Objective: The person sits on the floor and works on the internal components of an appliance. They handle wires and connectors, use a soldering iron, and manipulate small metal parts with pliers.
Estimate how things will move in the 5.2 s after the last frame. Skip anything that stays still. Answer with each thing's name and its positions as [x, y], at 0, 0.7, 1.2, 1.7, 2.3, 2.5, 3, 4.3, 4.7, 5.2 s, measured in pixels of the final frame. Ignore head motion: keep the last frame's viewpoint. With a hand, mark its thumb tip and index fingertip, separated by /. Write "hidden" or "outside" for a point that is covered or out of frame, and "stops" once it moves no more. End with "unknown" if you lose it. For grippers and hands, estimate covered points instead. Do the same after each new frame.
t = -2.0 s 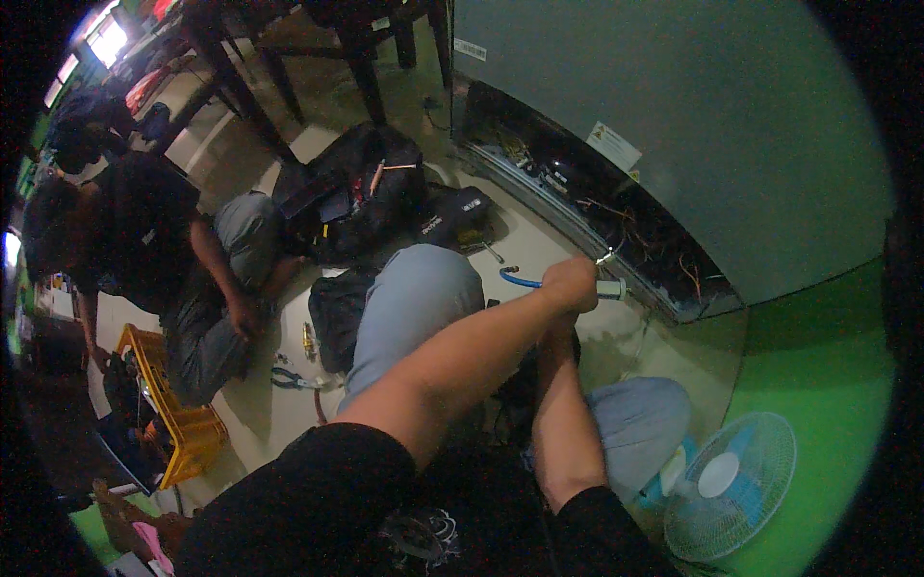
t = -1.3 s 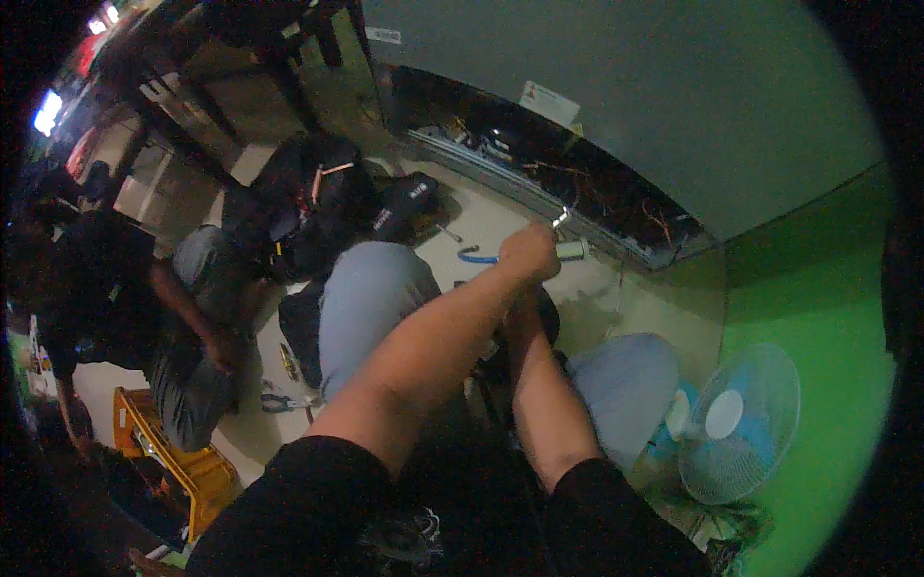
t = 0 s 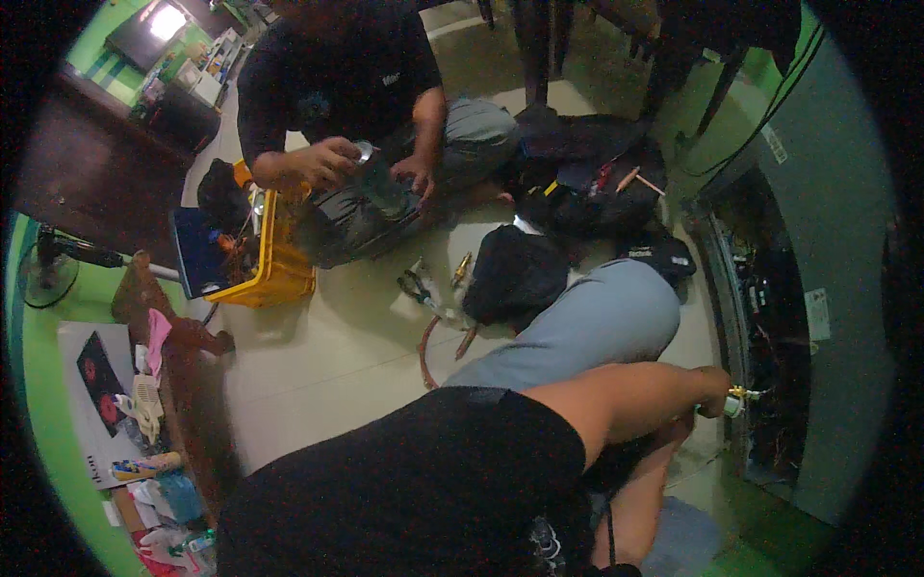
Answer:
silver manifold valve with blue hose: [729, 405] [727, 411] [726, 401] [718, 395] [702, 392] [700, 391] [639, 334] hidden hidden hidden
left hand: [703, 412]/[708, 403] [702, 412]/[703, 405] [706, 414]/[707, 397] [701, 407]/[706, 394] [695, 413]/[689, 398] [688, 409]/[684, 393] [624, 337]/[635, 319] [702, 376]/[699, 375] [702, 378]/[697, 380] [706, 380]/[708, 380]
right hand: [665, 406]/[665, 403] [585, 429]/[587, 426] [713, 408]/[710, 400] [715, 392]/[711, 382] [713, 387]/[706, 379] [714, 385]/[707, 379] [717, 380]/[707, 376] [724, 377]/[718, 376] stops

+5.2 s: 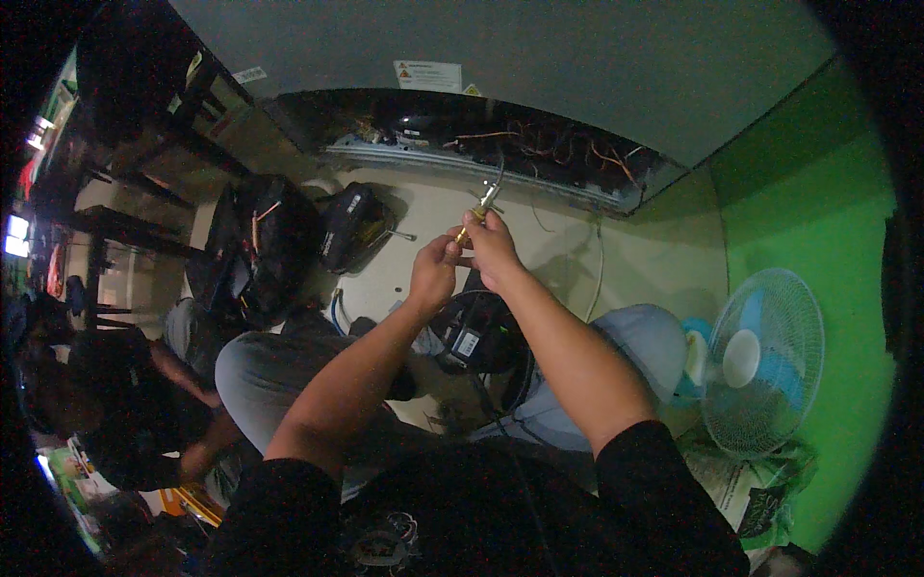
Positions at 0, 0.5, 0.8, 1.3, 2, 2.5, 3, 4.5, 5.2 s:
thin copper tube: [537, 216] [537, 216] [537, 216] [537, 216] [537, 216] [537, 216] hidden [533, 187] [556, 205]
left hand: [458, 242]/[467, 233] [457, 243]/[465, 234] [456, 242]/[463, 232] [455, 244]/[465, 232] [455, 242]/[464, 232] [459, 240]/[466, 232] [466, 239]/[473, 231] [443, 238]/[445, 250] [447, 236]/[451, 248]
right hand: [466, 213]/[465, 217] [466, 214]/[463, 217] [466, 214]/[463, 217] [464, 214]/[463, 217] [464, 215]/[464, 220] [466, 216]/[465, 218] [478, 214]/[478, 211] [537, 195]/[528, 190] [556, 222]/[558, 204]

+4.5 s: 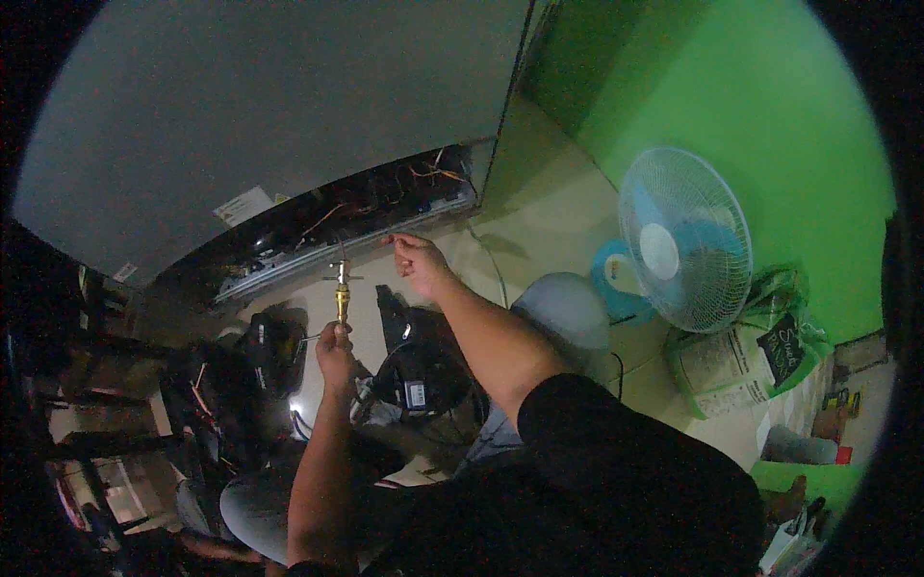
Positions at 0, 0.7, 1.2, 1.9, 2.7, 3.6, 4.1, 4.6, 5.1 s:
black pouch with barcoded device and cable: [422, 375] [422, 375] [422, 375] [422, 375] [418, 383] [412, 416] [406, 426] [401, 414] [388, 423]
thin copper tube: [387, 238] [414, 241] [404, 237] [407, 235] hidden [397, 270] stops
left hand: [341, 324]/[349, 333] [344, 320]/[354, 328] [348, 322]/[355, 327] [348, 324]/[355, 330] [349, 321]/[357, 328] [349, 324]/[358, 332] [349, 325]/[356, 335] [349, 322]/[356, 329] [364, 347]/[340, 332]
right hand: [394, 242]/[385, 242] [422, 255]/[416, 238] [401, 240]/[404, 238] [415, 232]/[407, 234] [397, 358]/[404, 326] [387, 385]/[382, 361] [386, 416]/[370, 401] [409, 374]/[397, 355] [428, 391]/[416, 375]

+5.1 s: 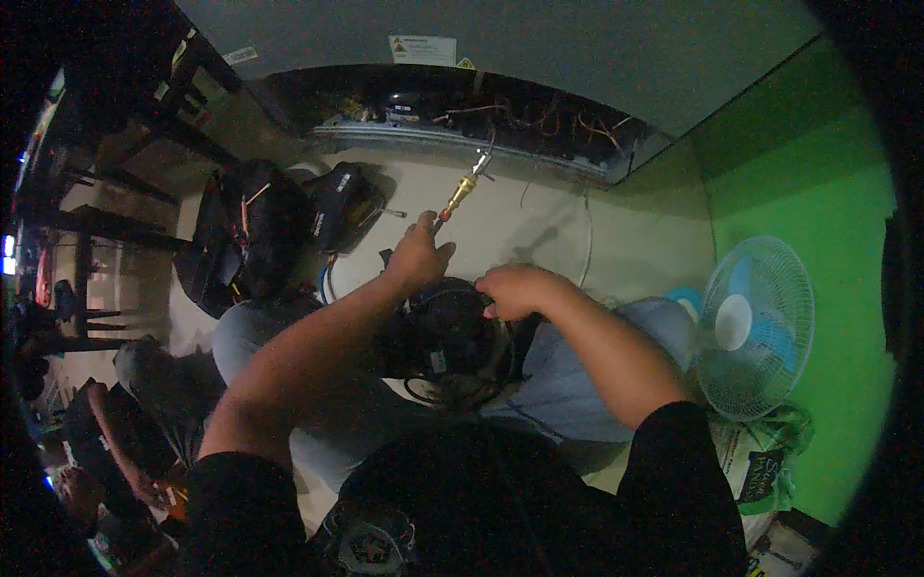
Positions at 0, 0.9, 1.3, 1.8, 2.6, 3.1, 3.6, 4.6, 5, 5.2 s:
black pouch with barcoded device and cable: [448, 329] [447, 323] [451, 321] [449, 319] [458, 328] [457, 328] [473, 319] stops
left hand: [449, 245]/[432, 219] [443, 252]/[431, 231] [444, 240]/[435, 228] [440, 250]/[436, 240] [429, 340]/[429, 320] [436, 328]/[428, 319] [462, 323]/[458, 308] [453, 329]/[443, 314] [454, 339]/[454, 332] [452, 328]/[454, 317]
right hand: [488, 318]/[482, 297] [497, 311]/[498, 294] [489, 303]/[491, 286] [491, 302]/[492, 284] [490, 320]/[496, 313] [465, 293]/[469, 284] [483, 301]/[496, 271] [493, 320]/[506, 313] stops

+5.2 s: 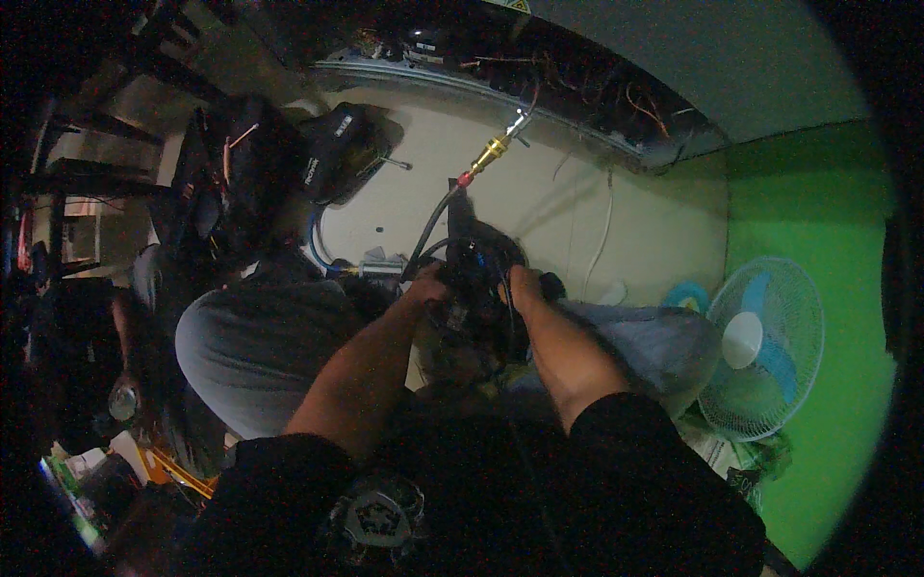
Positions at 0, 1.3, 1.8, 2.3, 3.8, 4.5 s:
black pouch with barcoded device and cable: [474, 293] [479, 299] [486, 282] [486, 291] [496, 303] [539, 273]
left hand: [448, 295]/[451, 283] [463, 285]/[456, 273] [478, 275]/[476, 239] [478, 277]/[467, 262] [491, 278]/[498, 265] [490, 329]/[501, 320]
right hand: [495, 289]/[502, 283] [516, 279]/[516, 280] [485, 271]/[491, 267] [470, 260]/[488, 266] [501, 246]/[517, 241] [571, 229]/[583, 227]

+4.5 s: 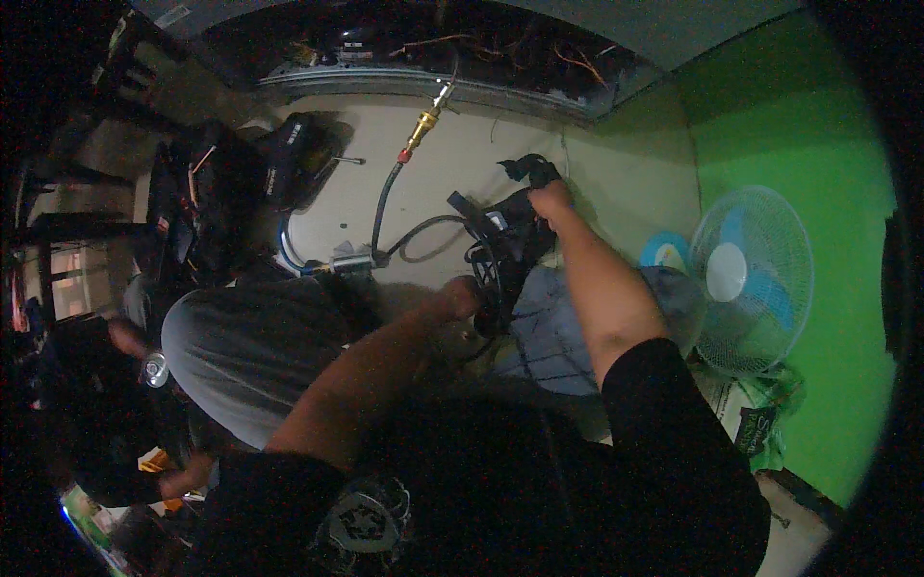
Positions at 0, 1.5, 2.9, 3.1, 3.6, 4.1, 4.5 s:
black pouch with barcoded device and cable: [508, 242] [459, 261] [432, 287] [420, 285] [451, 294] [703, 299] [651, 408]
left hand: [469, 305]/[478, 295] [453, 259]/[448, 246] [423, 275]/[424, 262] [398, 264]/[397, 247] [405, 220]/[428, 249] [648, 127]/[669, 178] [714, 226]/[680, 218]
right hand: [533, 194]/[546, 190] [470, 223]/[481, 233] [449, 278]/[442, 268] [454, 281]/[443, 273] [516, 282]/[500, 261] [746, 337]/[764, 306] [652, 442]/[676, 425]

